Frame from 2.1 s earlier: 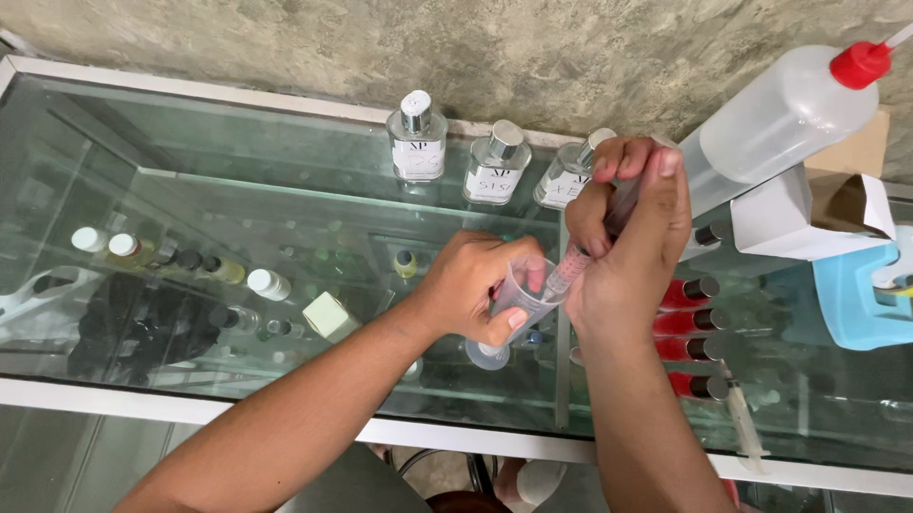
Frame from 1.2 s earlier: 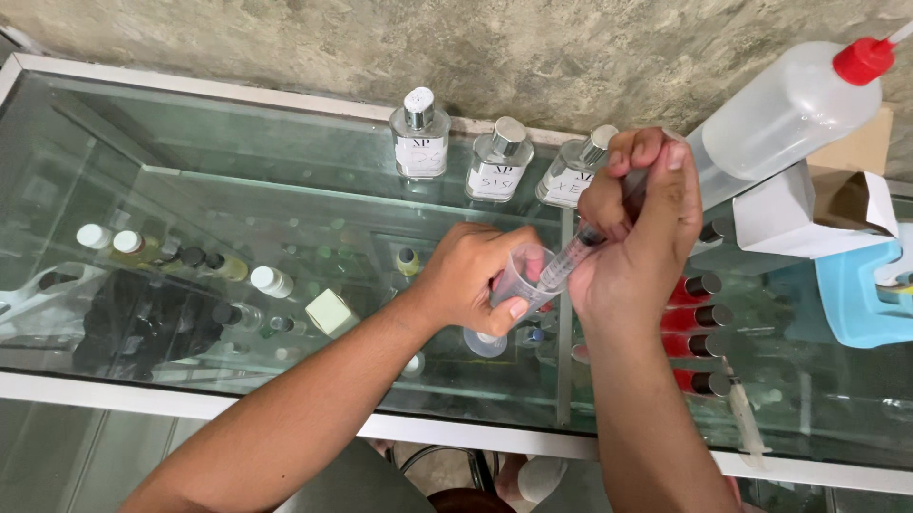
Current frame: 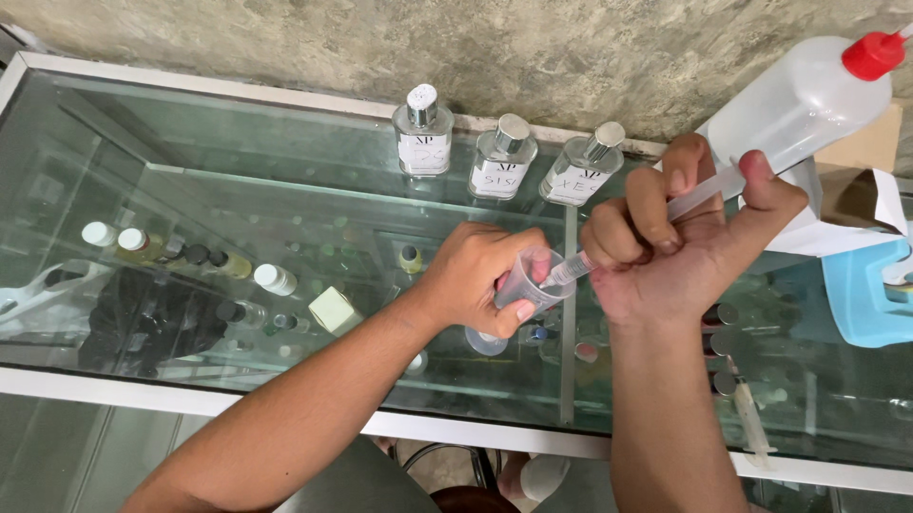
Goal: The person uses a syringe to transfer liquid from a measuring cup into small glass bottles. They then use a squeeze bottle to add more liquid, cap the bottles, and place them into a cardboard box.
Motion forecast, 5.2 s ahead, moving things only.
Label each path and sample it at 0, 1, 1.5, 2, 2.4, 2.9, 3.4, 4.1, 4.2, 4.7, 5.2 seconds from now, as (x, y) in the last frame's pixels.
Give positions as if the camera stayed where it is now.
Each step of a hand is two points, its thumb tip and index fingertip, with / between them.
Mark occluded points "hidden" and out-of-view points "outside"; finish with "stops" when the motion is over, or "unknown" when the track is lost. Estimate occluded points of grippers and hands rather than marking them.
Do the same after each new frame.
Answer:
clear plastic syringe: (635, 229) (613, 241) (575, 232) (552, 210) (551, 210) (554, 239) (580, 215) (585, 199) (591, 196) (600, 224) (614, 229)
left hand: (534, 305)/(533, 277) (536, 305)/(534, 277) (527, 298)/(525, 267) (521, 291)/(521, 262) (521, 290)/(521, 263) (528, 302)/(527, 262) (532, 301)/(533, 261) (530, 292)/(530, 264) (531, 290)/(532, 263) (537, 298)/(539, 272) (541, 304)/(541, 275)
right hand: (746, 163)/(672, 196) (665, 164)/(687, 151) (639, 200)/(620, 151) (571, 167)/(544, 127) (574, 156)/(554, 154) (603, 152)/(589, 142) (640, 146)/(615, 131) (620, 143)/(599, 106) (630, 139)/(618, 117) (660, 139)/(618, 133) (711, 140)/(654, 155)

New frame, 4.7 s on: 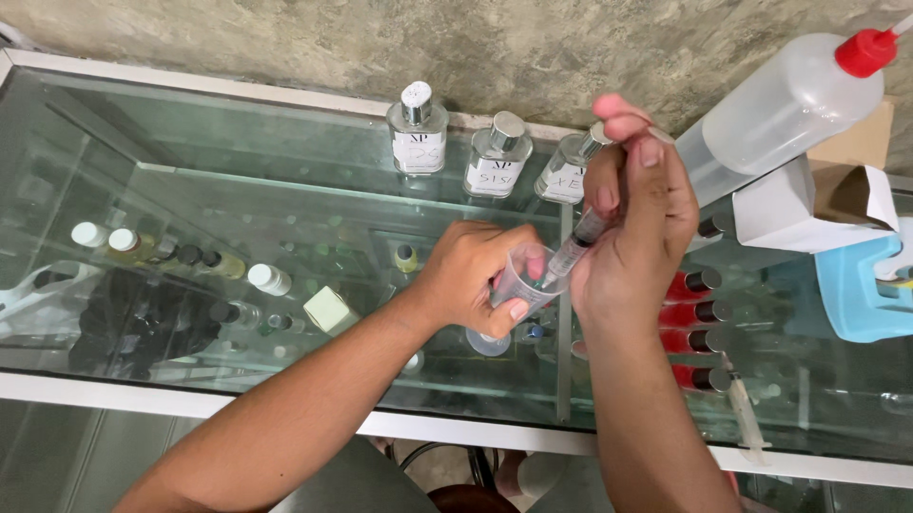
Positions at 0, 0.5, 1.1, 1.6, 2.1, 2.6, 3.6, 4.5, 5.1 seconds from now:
clear plastic syringe: (589, 228) (603, 233) (626, 222) (600, 215) (628, 223) (624, 229) (564, 209) (600, 201) (609, 195)
left hand: (528, 302)/(530, 275) (532, 308)/(532, 278) (529, 309)/(532, 278) (532, 304)/(539, 259) (540, 303)/(533, 274) (533, 310)/(531, 275) (521, 285)/(519, 260) (526, 292)/(526, 266) (527, 293)/(527, 269)
right hand: (649, 143)/(607, 136) (698, 145)/(642, 159) (735, 148)/(659, 149) (713, 124)/(585, 201) (728, 135)/(661, 214) (691, 168)/(672, 170) (589, 177)/(575, 135) (648, 142)/(611, 133) (670, 140)/(592, 151)

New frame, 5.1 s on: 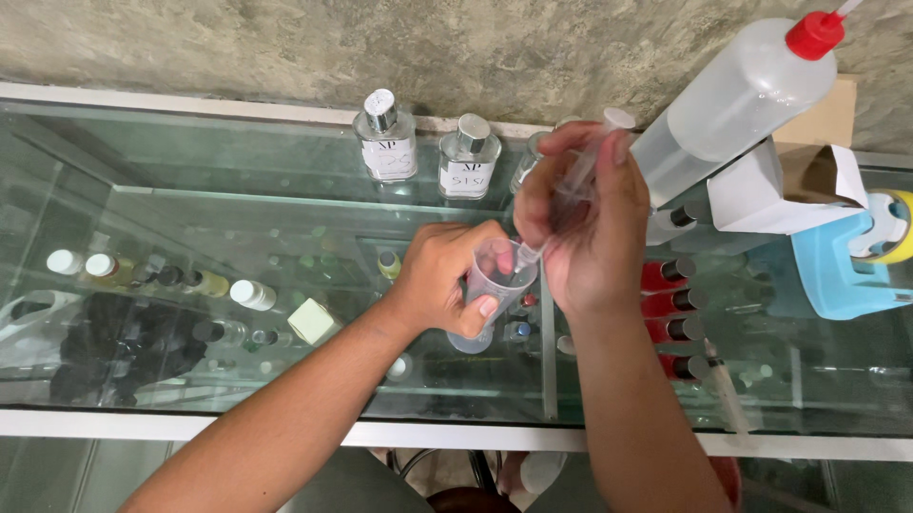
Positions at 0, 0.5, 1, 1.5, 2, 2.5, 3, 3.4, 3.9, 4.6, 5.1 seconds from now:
clear plastic measuring cup: (491, 286) (491, 287) (494, 291) (497, 293) (487, 300) (485, 307) (483, 318) (485, 327) (476, 307) (483, 301) (502, 281)
clear plastic syringe: (568, 194) (544, 220) (560, 228) (576, 228) (617, 215) (632, 239) (598, 294) (613, 306) (672, 411) (553, 373) (549, 425)
left hand: (498, 296)/(500, 271) (500, 297)/(499, 269) (503, 303)/(504, 273) (505, 306)/(505, 274) (502, 308)/(500, 273) (502, 313)/(502, 277) (499, 317)/(502, 278) (500, 324)/(503, 282) (487, 302)/(486, 264) (491, 300)/(486, 262) (517, 297)/(499, 245)
right hand: (620, 137)/(548, 151) (582, 147)/(547, 152) (623, 141)/(584, 165) (662, 136)/(609, 168) (767, 141)/(666, 153) (756, 142)/(686, 185) (712, 182)/(725, 141) (705, 204)/(762, 194) outside/(747, 441) (473, 412)/(494, 405) (743, 224)/(748, 191)

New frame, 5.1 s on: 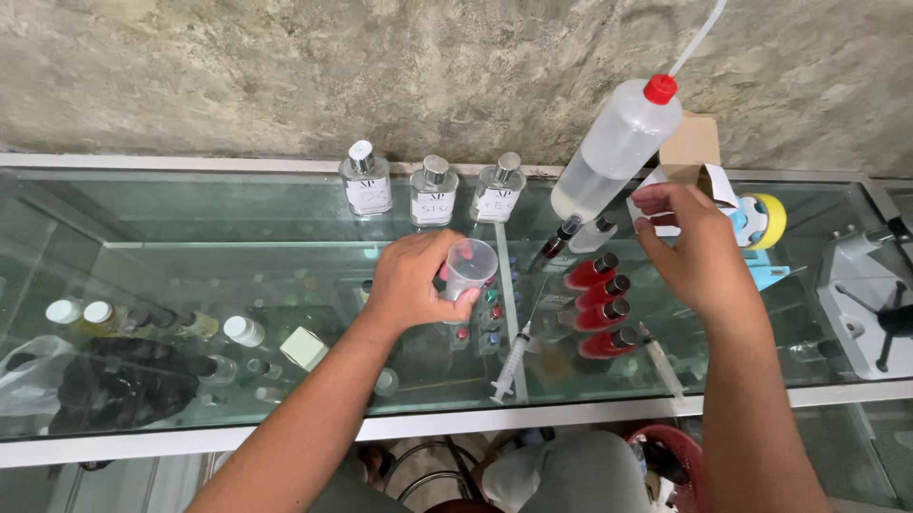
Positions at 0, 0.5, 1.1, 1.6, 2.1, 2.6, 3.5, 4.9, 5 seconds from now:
clear plastic measuring cup: (466, 275) (463, 271) (396, 270) (403, 267) stops
small frosted glass bottle: (588, 238) (592, 236) (538, 318) (510, 324) (508, 330) (512, 333) (513, 317) (525, 359) (522, 359)
silver bottle cap: (605, 224) (611, 222) (533, 274) (490, 301) (494, 305) (505, 313) (453, 298) hidden hidden
left hand: (482, 297)/(464, 258) (476, 293)/(459, 250) (400, 295)/(392, 253) (462, 340)/(456, 310) (507, 321)/(490, 286) (505, 339)/(504, 296) (479, 308)/(465, 283) (501, 331)/(465, 373) (497, 327)/(461, 374)
right hand: (642, 227)/(642, 202) (606, 248)/(607, 218) (543, 312)/(525, 294) (506, 326)/(491, 299) (499, 340)/(499, 313) (502, 342)/(501, 316) (505, 326)/(517, 299) (503, 366)/(494, 359) (499, 367)/(497, 357)

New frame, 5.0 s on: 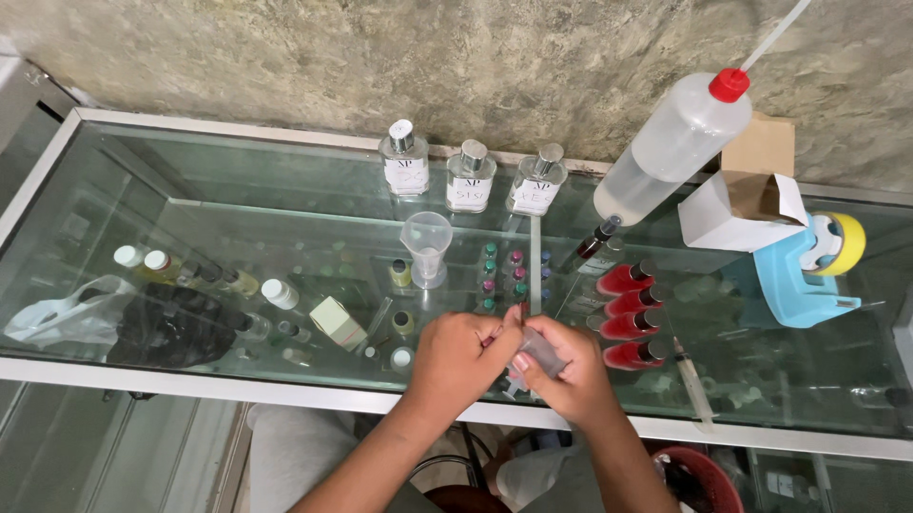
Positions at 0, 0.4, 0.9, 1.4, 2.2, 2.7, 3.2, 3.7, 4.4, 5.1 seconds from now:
clear plastic measuring cup: (427, 247) (427, 247) (427, 247) (427, 247) (424, 244) (459, 201) (479, 211) (484, 221) (485, 227) (484, 230)
small frosted glass bottle: (539, 353) (534, 340) (523, 334) (541, 299) (523, 256) (536, 271) (520, 263) stops
silver spray pump with dip tube: hidden (522, 321) (497, 308) (459, 297) (449, 301) stops
left hand: (517, 318)/(475, 359) (505, 324)/(530, 299) (515, 317)/(496, 309) (459, 311)/(456, 299) (446, 284)/(432, 222) (478, 227)/(472, 186) (475, 238)/(472, 192) (477, 234)/(482, 202) (475, 233)/(485, 206) (471, 231)/(487, 209)
right hand: (514, 358)/(514, 348) (520, 347)/(517, 325) (510, 341)/(521, 316) (537, 311)/(552, 281) (511, 261)/(530, 243) (524, 275)/(535, 249) (515, 273)/(525, 240) stops

